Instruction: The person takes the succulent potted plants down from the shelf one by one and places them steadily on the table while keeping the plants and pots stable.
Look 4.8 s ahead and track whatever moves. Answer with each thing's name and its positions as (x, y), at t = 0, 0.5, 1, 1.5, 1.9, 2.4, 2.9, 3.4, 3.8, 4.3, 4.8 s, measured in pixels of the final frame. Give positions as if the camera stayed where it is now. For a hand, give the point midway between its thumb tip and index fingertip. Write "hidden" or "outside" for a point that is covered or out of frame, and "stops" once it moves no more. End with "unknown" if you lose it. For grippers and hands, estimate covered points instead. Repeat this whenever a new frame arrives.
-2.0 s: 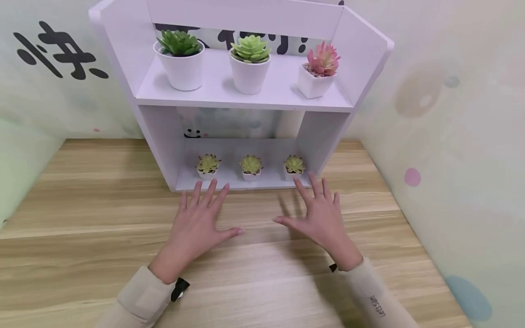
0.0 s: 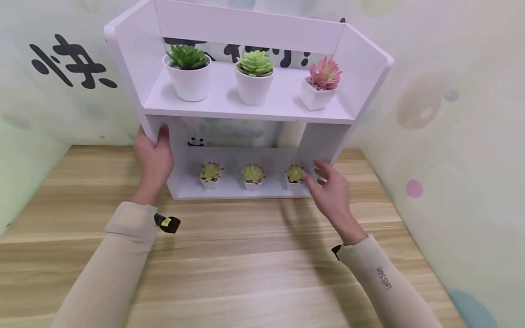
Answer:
pink succulent in square white pot: (320, 86) (320, 86) (320, 86) (321, 85) (321, 85) (330, 107) (314, 154) (298, 177) (291, 193) (286, 202) (286, 204)
right hand: (307, 168) (314, 144) (330, 96) (324, 77) (315, 84) (320, 108) (305, 155) (291, 180) (285, 195) (280, 205) (281, 207)

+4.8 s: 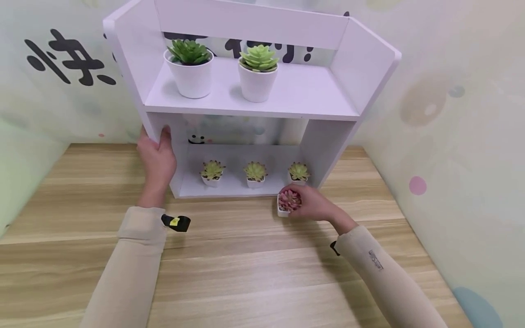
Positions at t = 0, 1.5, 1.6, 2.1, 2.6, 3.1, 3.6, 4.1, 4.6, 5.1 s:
light green succulent in round white pot: (258, 75) (258, 75) (258, 75) (258, 75) (258, 74) (258, 74) (266, 82) (274, 125) (260, 169) (253, 193)
right hand: (284, 205) (295, 148) (294, 132) (276, 74) (256, 68) (249, 73) (255, 86) (261, 129) (250, 171) (249, 192)

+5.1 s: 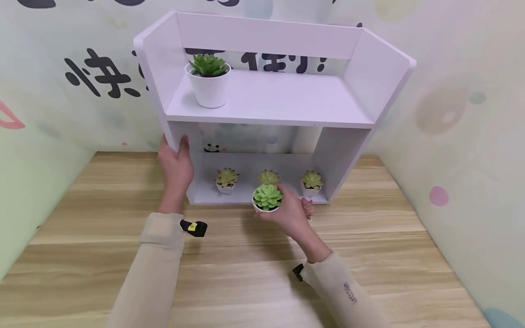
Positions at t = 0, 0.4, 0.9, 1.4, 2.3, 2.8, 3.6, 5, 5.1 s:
light green succulent in round white pot: (267, 200) (265, 208) (263, 210) (264, 210) (254, 226) stops
dark green succulent in round white pot: (208, 81) (208, 81) (208, 81) (208, 81) (208, 81) (208, 81) (209, 81) (232, 160) (232, 171)
right hand: (262, 200) (262, 205) (260, 210) (261, 208) (248, 141) (229, 100) (210, 79) (224, 161) (224, 172)

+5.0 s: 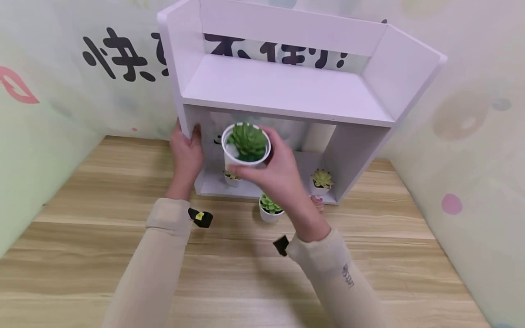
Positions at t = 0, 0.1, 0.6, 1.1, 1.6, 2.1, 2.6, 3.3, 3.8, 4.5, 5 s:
dark green succulent in round white pot: (246, 148) (245, 160) (233, 191) (229, 203) (233, 205) (242, 205) stops
right hand: (238, 148) (238, 161) (230, 193) (227, 203) (233, 205) (242, 205) (245, 203) (275, 178) (311, 173) (318, 176) (319, 180)

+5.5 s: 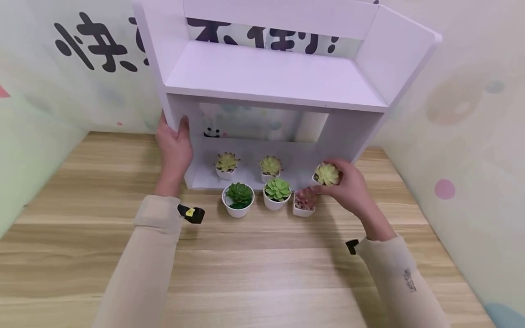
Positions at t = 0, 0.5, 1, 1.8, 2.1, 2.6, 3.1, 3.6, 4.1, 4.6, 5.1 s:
small yellow-green succulent in white pot: (326, 176) (332, 191) (308, 225) (313, 219) (314, 219) (315, 218) (309, 224) stops
small yellow-green succulent in white pot: (270, 168) (270, 168) (270, 168) (270, 168) (270, 168) (270, 168) (270, 168) (270, 168) (270, 168) (273, 166) (279, 155)
right hand: (318, 177) (322, 193) (300, 225) (305, 221) (306, 220) (309, 216) (299, 191) (278, 158) (269, 164) (273, 167) (278, 160)

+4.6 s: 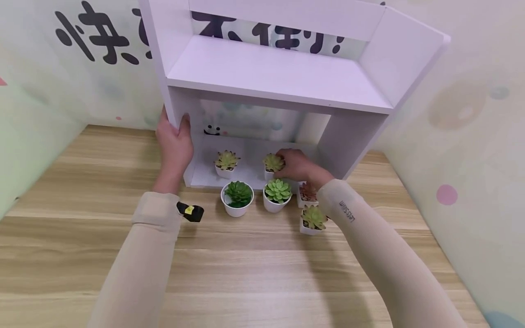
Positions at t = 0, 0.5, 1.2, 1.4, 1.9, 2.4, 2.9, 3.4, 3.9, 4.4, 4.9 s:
small yellow-green succulent in white pot: (273, 166) (280, 154) (283, 186) (278, 198) (272, 219) (271, 224) (272, 218) stops
right hand: (274, 167) (279, 160) (283, 189) (279, 203) (275, 221) (273, 226) (275, 219) (271, 220) (272, 195) (246, 160) (230, 158)

